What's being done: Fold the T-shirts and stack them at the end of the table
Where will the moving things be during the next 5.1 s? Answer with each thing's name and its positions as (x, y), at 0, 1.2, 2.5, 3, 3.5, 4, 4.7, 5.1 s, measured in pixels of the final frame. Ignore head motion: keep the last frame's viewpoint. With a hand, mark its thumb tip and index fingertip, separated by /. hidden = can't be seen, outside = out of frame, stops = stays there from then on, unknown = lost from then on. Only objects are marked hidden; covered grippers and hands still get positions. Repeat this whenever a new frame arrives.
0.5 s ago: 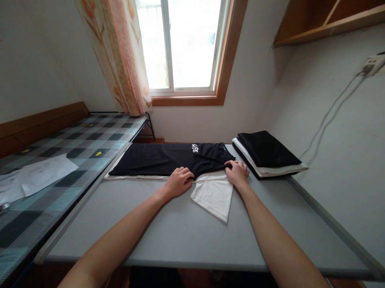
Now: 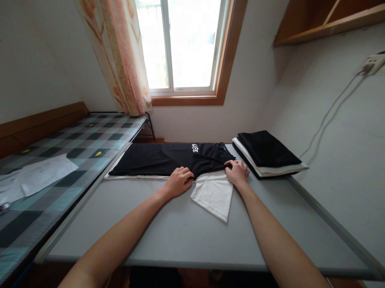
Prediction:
left hand: (190, 180)/(194, 180) (191, 180)/(194, 180) (191, 180)/(194, 180) (191, 180)/(194, 180) (190, 180)/(194, 180) (191, 180)/(194, 180) (188, 180)/(194, 175) (175, 175)/(177, 162)

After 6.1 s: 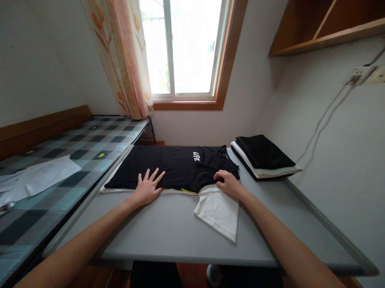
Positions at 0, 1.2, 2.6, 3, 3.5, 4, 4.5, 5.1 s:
white T-shirt: (215, 208) (215, 208) (215, 208) (215, 208) (174, 202) stops
left hand: (161, 187)/(164, 172) (120, 157)/(118, 160) (123, 166)/(122, 165) (121, 165)/(121, 165) (124, 167)/(123, 164) (122, 165)/(125, 162) stops
right hand: (220, 182)/(215, 182) (234, 162)/(234, 162) (235, 167)/(236, 163) (235, 169)/(236, 164) (235, 175)/(237, 173) (239, 172)/(239, 174) (201, 164)/(203, 164) (192, 159)/(193, 159)

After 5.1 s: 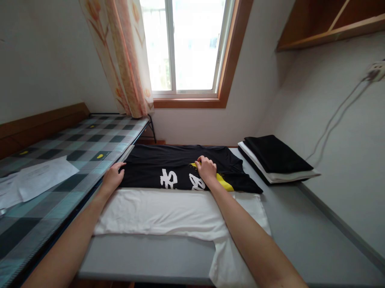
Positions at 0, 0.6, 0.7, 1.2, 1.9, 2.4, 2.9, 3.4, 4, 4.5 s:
left hand: (123, 169)/(126, 163) (124, 168)/(122, 163) (124, 168)/(122, 163) (124, 166)/(122, 162) (145, 175)/(147, 166) (149, 179)/(150, 168) (149, 179)/(150, 168) unknown
right hand: (197, 162)/(198, 161) (233, 166)/(235, 170) (240, 167)/(241, 172) (250, 173)/(251, 174) (230, 174)/(228, 172) (233, 176)/(230, 170) (243, 174)/(243, 178) (242, 178)/(246, 181) (247, 171)/(248, 175) (226, 179)/(226, 171)

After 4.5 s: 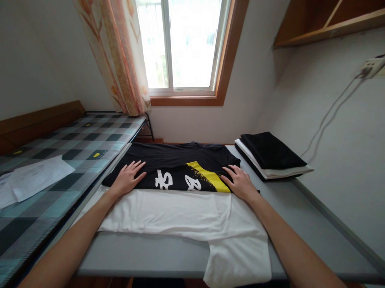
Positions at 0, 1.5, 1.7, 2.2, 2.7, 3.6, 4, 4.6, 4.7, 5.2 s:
black T-shirt with white and yellow print: (177, 167) (179, 178) stops
white T-shirt: (177, 210) (176, 231) stops
left hand: (145, 173)/(145, 163) (130, 177)/(121, 178) (125, 176)/(117, 179) (115, 169)/(114, 176) (114, 174)/(110, 177) (178, 168)/(177, 160) stops
right hand: (223, 175)/(223, 168) (197, 172)/(197, 170) (188, 170)/(190, 173) (189, 169)/(194, 173) (190, 169)/(194, 173) (192, 167)/(195, 173) (189, 170)/(195, 172) (208, 145)/(209, 145) (208, 144)/(210, 144) (206, 143)/(210, 141)

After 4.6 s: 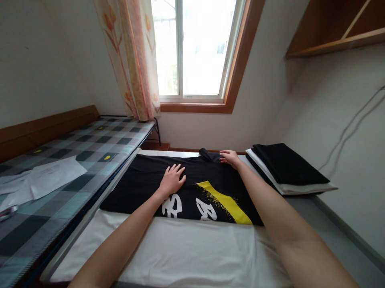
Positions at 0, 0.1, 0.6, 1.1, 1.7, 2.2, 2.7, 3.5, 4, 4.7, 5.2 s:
right hand: (218, 154)/(219, 154) (218, 153)/(220, 153) (215, 152)/(219, 150) (220, 151)/(222, 149) (218, 161)/(219, 160) (210, 173)/(212, 179) (233, 168)/(237, 169) (233, 171)/(231, 168) (236, 163)/(233, 161) stops

